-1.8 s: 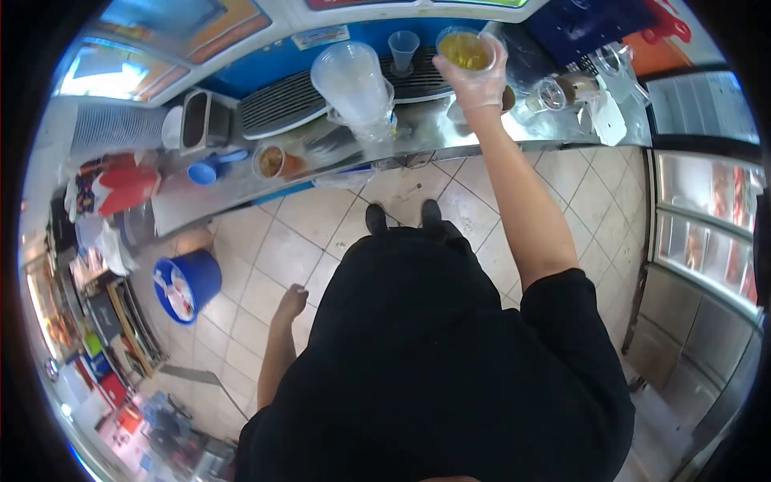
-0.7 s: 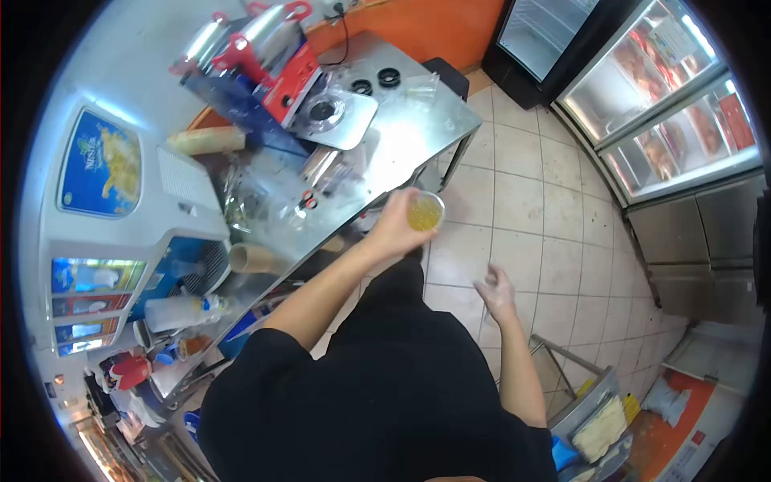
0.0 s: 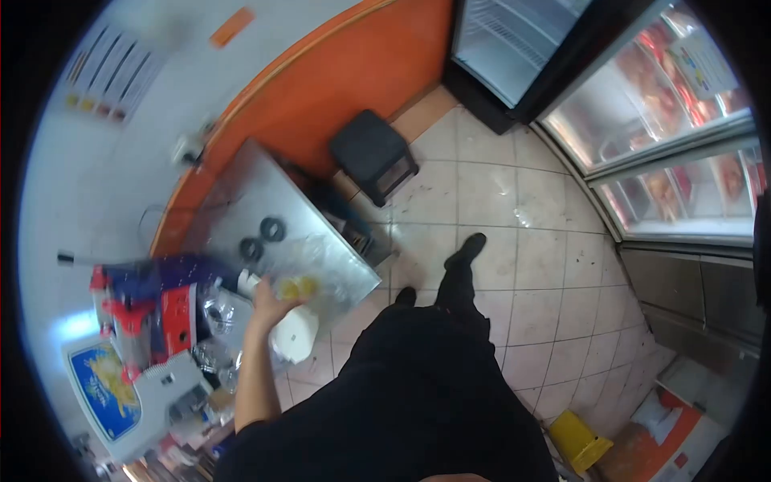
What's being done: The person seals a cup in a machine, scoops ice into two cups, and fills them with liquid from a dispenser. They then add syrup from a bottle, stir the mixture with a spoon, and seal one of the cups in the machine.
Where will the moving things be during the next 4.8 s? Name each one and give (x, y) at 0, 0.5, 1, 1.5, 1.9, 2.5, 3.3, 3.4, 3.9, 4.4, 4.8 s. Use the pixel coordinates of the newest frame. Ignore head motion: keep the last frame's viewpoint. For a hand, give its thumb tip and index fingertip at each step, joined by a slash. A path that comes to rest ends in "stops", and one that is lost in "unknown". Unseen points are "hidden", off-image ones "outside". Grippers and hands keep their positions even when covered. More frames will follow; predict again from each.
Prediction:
black-framed glass fridge door: (512, 46) (512, 46) outside outside outside (682, 71) (692, 73) (688, 60) (607, 15) (526, 43) (526, 43)
green syrup bottle with yellow neck: hidden hidden hidden hidden hidden hidden hidden hidden (438, 5) (358, 212) (318, 280)
left hand: (296, 292)/(266, 269) outside/(438, 2) outside outside (458, 5)/outside outside unknown
right hand: (509, 378)/(506, 377) (617, 80)/(630, 77) outside unknown

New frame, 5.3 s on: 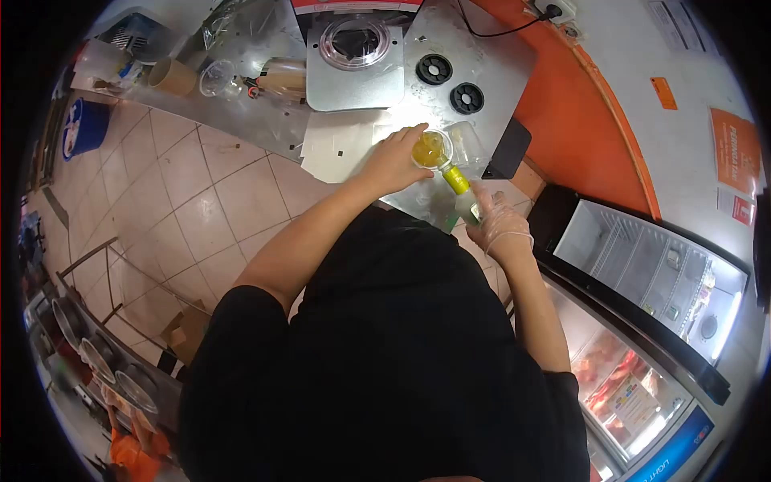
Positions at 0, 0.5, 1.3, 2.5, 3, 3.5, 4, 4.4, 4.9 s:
black-framed glass fridge door: (638, 328) (638, 328) (638, 328) (638, 328) (676, 313) (683, 328) (653, 379) stops
green syrup bottle with yellow neck: (466, 205) (466, 202) (467, 197) (509, 195) (575, 288) (571, 266) (672, 267) (711, 332) (702, 332)
left hand: (430, 172)/(425, 122) (428, 171)/(423, 124) (428, 170)/(425, 124) (451, 127)/(454, 90) (671, 278)/(685, 233) (650, 303)/(666, 286) (647, 297)/(650, 294) (576, 139)/(568, 130) (591, 200)/(580, 188)
right hand: (472, 222)/(476, 180) (476, 225)/(477, 180) (479, 226)/(480, 178) (487, 202)/(523, 178) (559, 288)/(577, 277) (558, 265)/(575, 255) (669, 257)/(669, 280) (710, 323)/(712, 339) (701, 321)/(698, 347)

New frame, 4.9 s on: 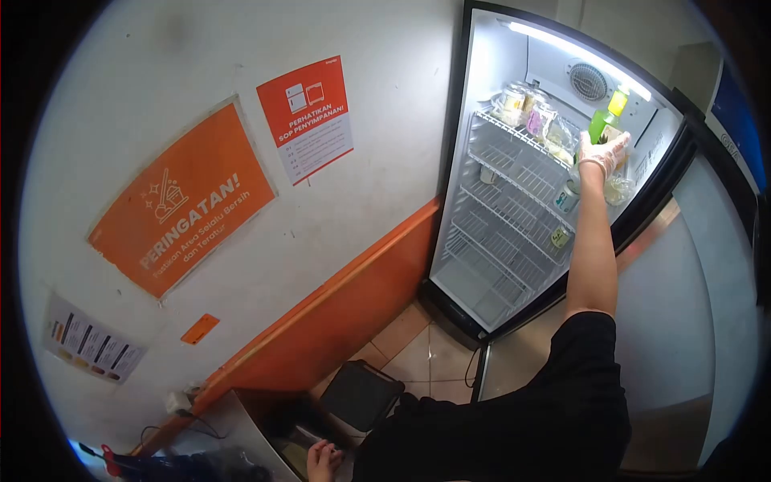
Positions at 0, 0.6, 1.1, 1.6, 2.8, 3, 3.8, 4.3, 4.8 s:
black-framed glass fridge door: (663, 319) (663, 319) (577, 403) (490, 405) hidden hidden hidden hidden hidden
left hand: (327, 448)/(323, 441) outside outside outside outside unknown
right hand: (584, 126)/(629, 131) (650, 393)/(673, 362) (681, 418)/(700, 388) (429, 377)/(525, 381) outside unknown

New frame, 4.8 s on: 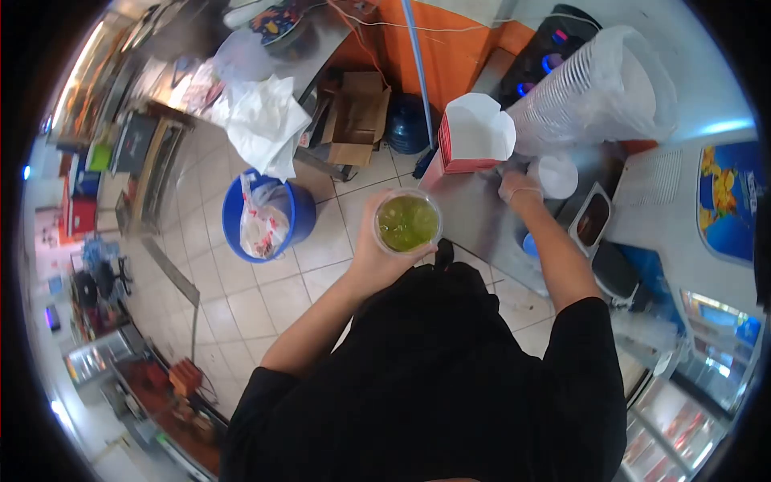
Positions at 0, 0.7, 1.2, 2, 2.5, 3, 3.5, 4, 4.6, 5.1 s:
clear plastic cup with iced drink: (407, 223) (419, 190) (487, 287) (532, 366) (530, 311) (530, 227) (532, 220) (523, 211) (515, 228) (528, 236)
long twisted metal bar spoon: (496, 172) (641, 316) (591, 352) (587, 442) (581, 409) (559, 283) (569, 259) (612, 273) (574, 261) (610, 302)
left hand: (434, 248)/(399, 191) (408, 257)/(448, 163) (475, 357)/(522, 277) (516, 420)/(558, 369) (512, 376)/(557, 309) (506, 291)/(555, 225) (510, 280)/(556, 211) (502, 271)/(543, 192) (493, 282)/(535, 208) (502, 292)/(548, 217)
right hand: (507, 182)/(508, 178) (723, 388)/(720, 347) (586, 347)/(586, 320) (582, 433)/(590, 433) (599, 386)/(590, 381) (660, 283)/(646, 275) (629, 243)/(619, 249) (614, 235)/(598, 237) (613, 269)/(605, 251) (613, 294)/(610, 290)

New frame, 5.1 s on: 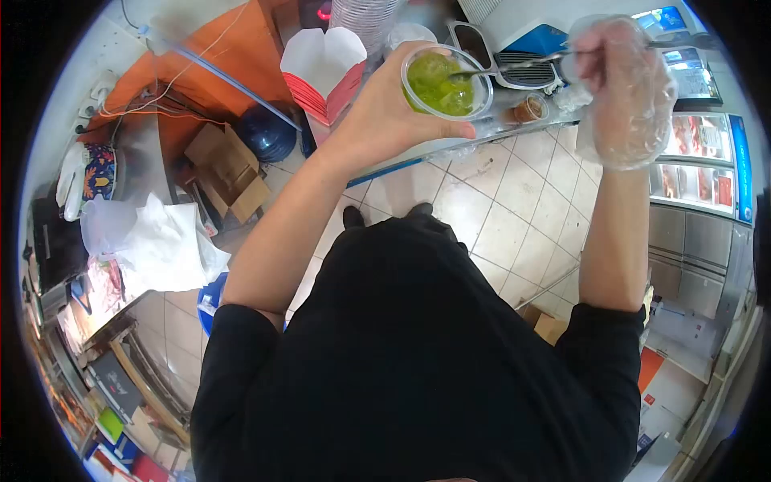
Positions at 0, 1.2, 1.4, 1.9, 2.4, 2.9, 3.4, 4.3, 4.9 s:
clear plastic cup with iced drink: (443, 84) (421, 118) (418, 120) (433, 113) (433, 86) (449, 53) (406, 96) (551, 91) (599, 103)
long twisted metal bar spoon: (560, 55) (637, 108) (620, 110) (578, 117) (544, 49) (459, 115) (433, 137) (447, 129) (456, 123)
small clear measuring cup: hidden hidden hidden hidden hidden hidden hidden (582, 69) (617, 131)
left hand: (473, 136)/(444, 52) (452, 153)/(421, 82) (450, 156)/(422, 91) (462, 153)/(431, 83) (459, 130)/(441, 64) (476, 81)/(451, 20) (435, 126)/(403, 62) (563, 96)/(532, 70) (609, 127)/(592, 82)
right hand: (553, 53)/(548, 53) (539, 78)/(538, 72) (518, 96)/(520, 88) (537, 101)/(530, 120) (486, 68)/(488, 52) (517, 29)/(521, 18) (422, 127)/(413, 132) (578, 71)/(582, 63) (611, 133)/(613, 117)

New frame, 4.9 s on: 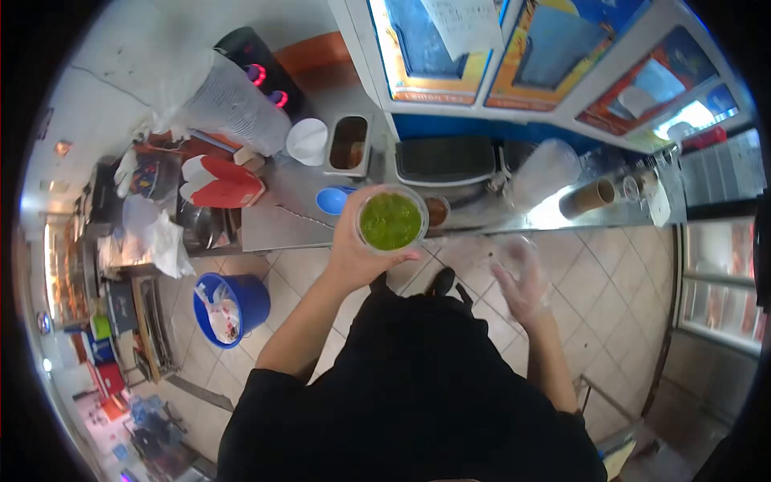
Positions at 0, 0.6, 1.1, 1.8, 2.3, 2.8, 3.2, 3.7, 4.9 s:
clear plastic cup with iced drink: (390, 221) (285, 244) (255, 241) (248, 227) (246, 192) (226, 205) (213, 214) (201, 231) (644, 278)
small clear measuring cup: (516, 259) (341, 252) (310, 247) (311, 240) hidden hidden (307, 202) (375, 208) hidden
left hand: (418, 259)/(382, 188) (301, 277)/(287, 213) (270, 268)/(252, 212) (265, 259)/(253, 203) (262, 216)/(245, 170) unknown
right hand: (498, 262)/(515, 234) (340, 265)/(348, 232) (305, 260)/(312, 228) (298, 247)/(310, 213) unknown

